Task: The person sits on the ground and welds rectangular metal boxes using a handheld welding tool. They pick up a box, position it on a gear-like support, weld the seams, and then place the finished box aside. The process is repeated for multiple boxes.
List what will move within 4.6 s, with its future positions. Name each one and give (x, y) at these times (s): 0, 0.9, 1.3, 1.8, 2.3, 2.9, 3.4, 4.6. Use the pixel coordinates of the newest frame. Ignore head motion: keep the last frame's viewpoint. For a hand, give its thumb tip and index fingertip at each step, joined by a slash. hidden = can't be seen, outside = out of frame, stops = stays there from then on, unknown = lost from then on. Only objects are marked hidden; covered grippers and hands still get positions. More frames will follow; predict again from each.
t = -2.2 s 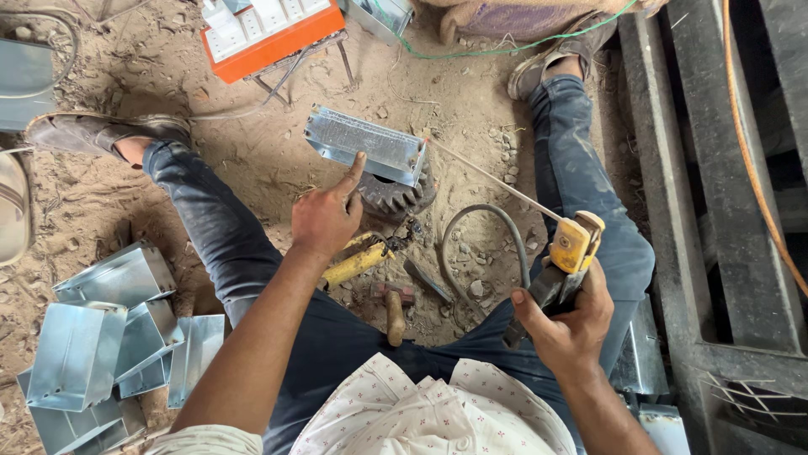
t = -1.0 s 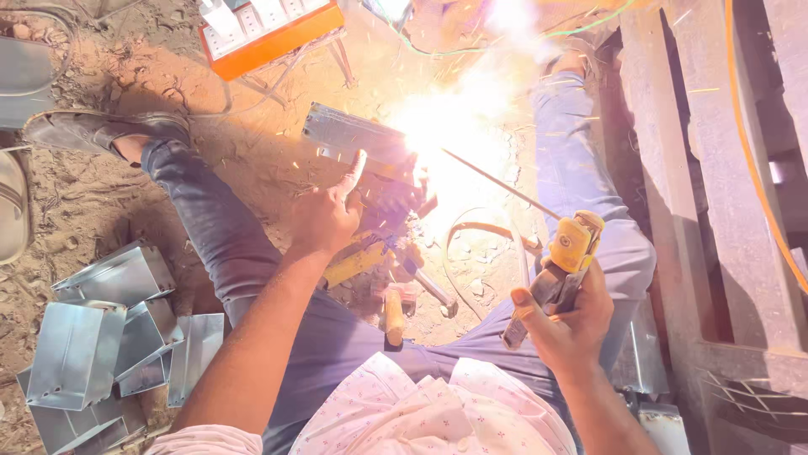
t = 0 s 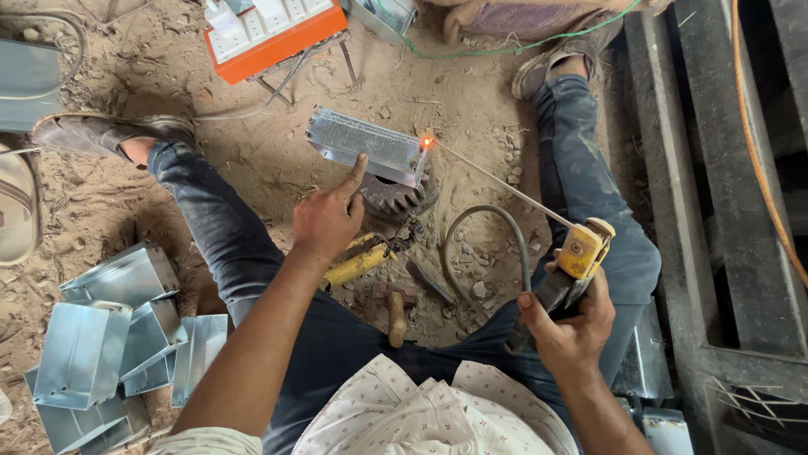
yellow and black welding electrode holder with rod: (568, 277) (599, 267) (570, 255) (555, 249) (555, 250) (556, 248) stops
left hand: (361, 198)/(366, 154) (358, 201)/(363, 157) (365, 207)/(361, 156) (383, 239)/(378, 201) (385, 237)/(387, 229) (385, 233)/(387, 225) (392, 241)/(394, 232) (392, 237)/(391, 236)
right hand: (524, 293)/(557, 259) (550, 279)/(584, 246) (562, 258)/(561, 235) (552, 248)/(550, 230) (551, 247)/(551, 230) (552, 249)/(549, 228) stops

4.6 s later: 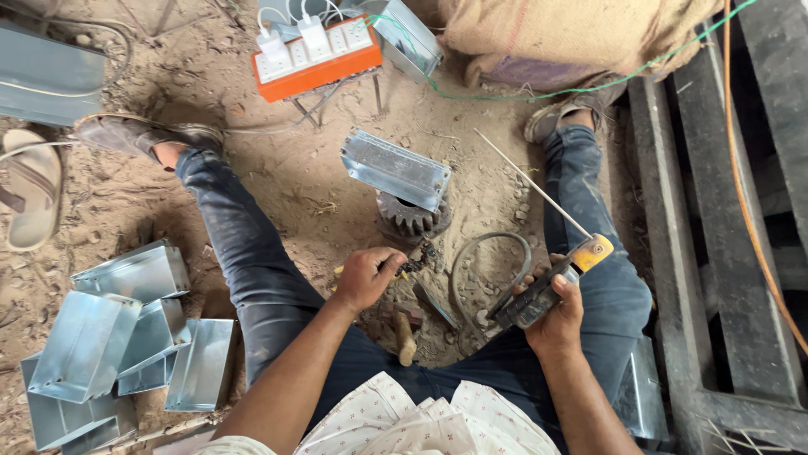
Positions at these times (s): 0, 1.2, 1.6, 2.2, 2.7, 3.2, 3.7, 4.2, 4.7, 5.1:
yellow and black welding electrode holder with rod: (559, 278) (537, 265) (540, 261) (536, 262) (533, 259) (534, 259) (541, 267) (533, 259) (537, 262) (541, 265)
left hand: (402, 257)/(400, 257) (406, 264)/(403, 258) (402, 266)/(399, 260) (398, 262)/(398, 259) (398, 263)/(395, 258) (398, 261)/(397, 258) (393, 253)/(392, 247) (388, 257)/(389, 252) (385, 200)/(385, 187) (389, 178)/(392, 169)
right hand: (557, 280)/(554, 258) (539, 264)/(533, 245) (545, 259)/(538, 240) (541, 258)/(530, 238) (540, 258)/(530, 238) (535, 258)/(527, 235) (544, 268)/(538, 243) (537, 261)/(527, 238) (542, 262)/(532, 238) (550, 264)/(538, 239)

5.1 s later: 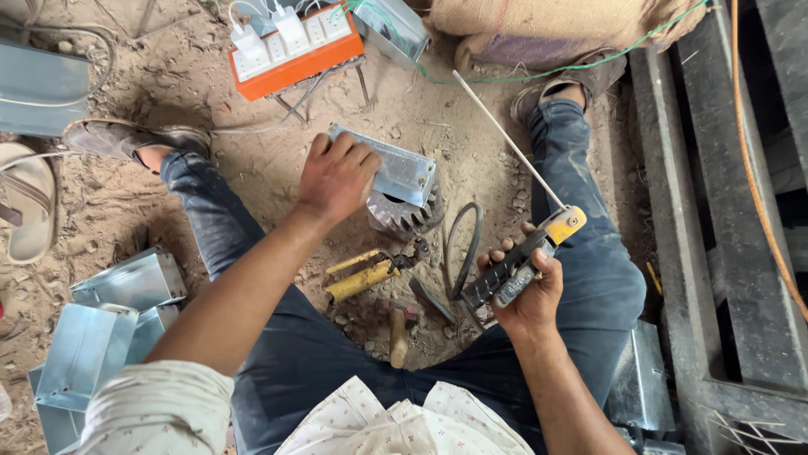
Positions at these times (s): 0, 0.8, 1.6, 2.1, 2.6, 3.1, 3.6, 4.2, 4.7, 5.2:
rectangular galvanized metal box: (383, 166) (386, 186) (384, 181) stops
yellow and black welding electrode holder with rod: (529, 254) (530, 252) (520, 253) (508, 251) (495, 247) (487, 249) (487, 251) (475, 268) stops
left hand: (369, 173)/(371, 163) (374, 157)/(370, 154) (337, 221)/(336, 213) (351, 241)/(350, 232) (352, 241)/(351, 233) (340, 240)/(339, 231) (359, 236)/(358, 224) (406, 206)/(399, 198) (412, 224)/(386, 137) (401, 219)/(373, 137)
right hand: (537, 253)/(525, 227) (537, 252)/(525, 225) (525, 250)/(515, 229) (506, 245)/(509, 230) (482, 240)/(498, 230) (478, 234)/(484, 236) (480, 226)/(500, 234) (467, 200)/(464, 192) (469, 198)/(469, 187) (472, 195)/(473, 182)

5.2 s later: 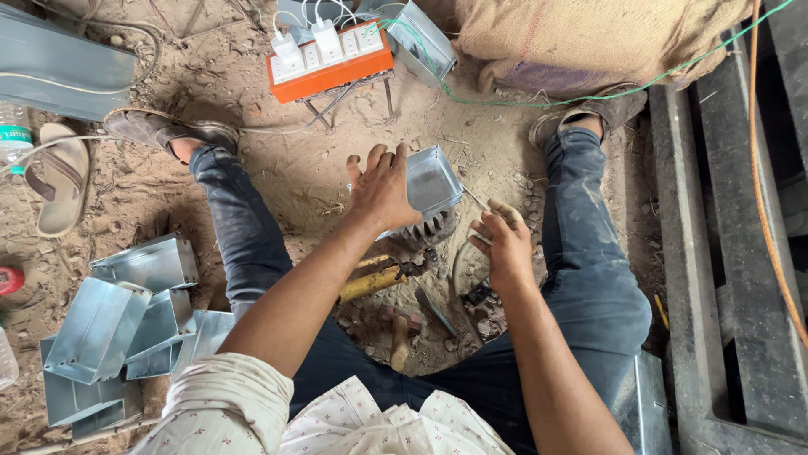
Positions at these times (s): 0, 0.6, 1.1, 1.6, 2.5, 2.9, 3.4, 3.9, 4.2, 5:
rectangular galvanized metal box: (407, 190) (351, 195) (286, 233) (285, 233) (400, 198) (412, 195) (410, 195) (397, 190) (401, 185) (657, 168)
left hand: (416, 230)/(398, 147) (360, 226)/(296, 159) (273, 249)/(238, 222) (270, 248)/(247, 227) (409, 233)/(387, 151) (415, 234)/(413, 147) (279, 223)/(250, 195) (291, 242)/(280, 218) (286, 240)/(279, 216) (294, 236)/(299, 225)
right hand: (489, 215)/(490, 202) (493, 210)/(498, 194) (493, 214)/(494, 200) (486, 218)/(487, 204) (503, 225)/(507, 210) (510, 222)/(512, 210) (453, 248)/(477, 205) (401, 236)/(391, 148) (406, 224)/(387, 152) (634, 172)/(725, 122)

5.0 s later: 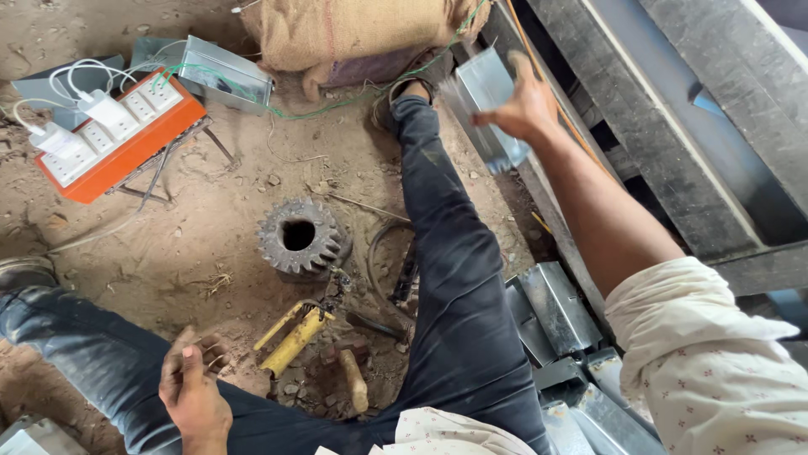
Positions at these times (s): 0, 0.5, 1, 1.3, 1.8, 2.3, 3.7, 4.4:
rectangular galvanized metal box: (486, 111) (514, 203) (507, 217) stops
left hand: (188, 347)/(190, 331) (202, 346)/(204, 330) (211, 340)/(212, 326) (212, 355)/(208, 341) (205, 347)/(199, 333) (121, 390)/(116, 379) outside outside
right hand: (471, 122)/(516, 49) (492, 204)/(538, 165) (494, 184)/(533, 138) (432, 161)/(463, 103) (350, 236)/(337, 222) (353, 224)/(352, 222) (358, 239)/(353, 237) (356, 245)/(344, 239)

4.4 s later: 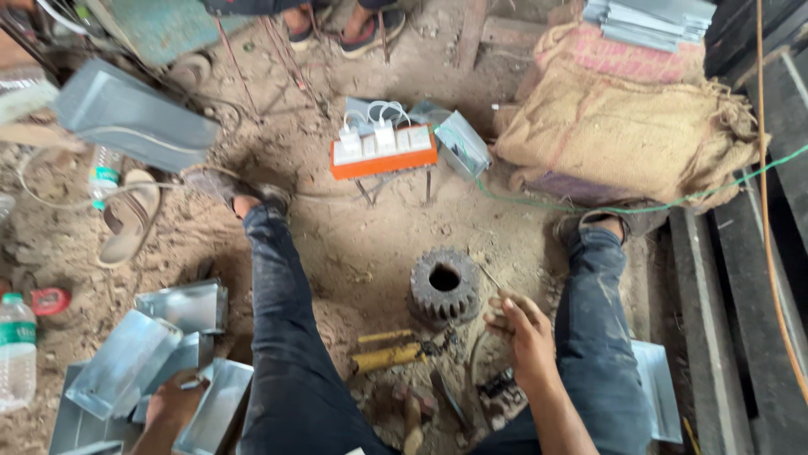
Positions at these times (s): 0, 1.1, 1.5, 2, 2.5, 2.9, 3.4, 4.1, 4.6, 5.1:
left hand: (215, 372)/(199, 360) (182, 369)/(146, 346) (180, 364)/(148, 346) (206, 339)/(172, 310) (401, 336)/(382, 263) (424, 338)/(399, 270) (422, 315)/(409, 248) (430, 327)/(401, 257) (426, 324)/(396, 257) (424, 321)/(389, 257)
right hand: (508, 301)/(498, 291) (540, 305)/(502, 280) (534, 301)/(498, 277) (523, 302)/(495, 274) (419, 391)/(433, 299) (450, 347)/(482, 278) (451, 308)/(489, 260) stops

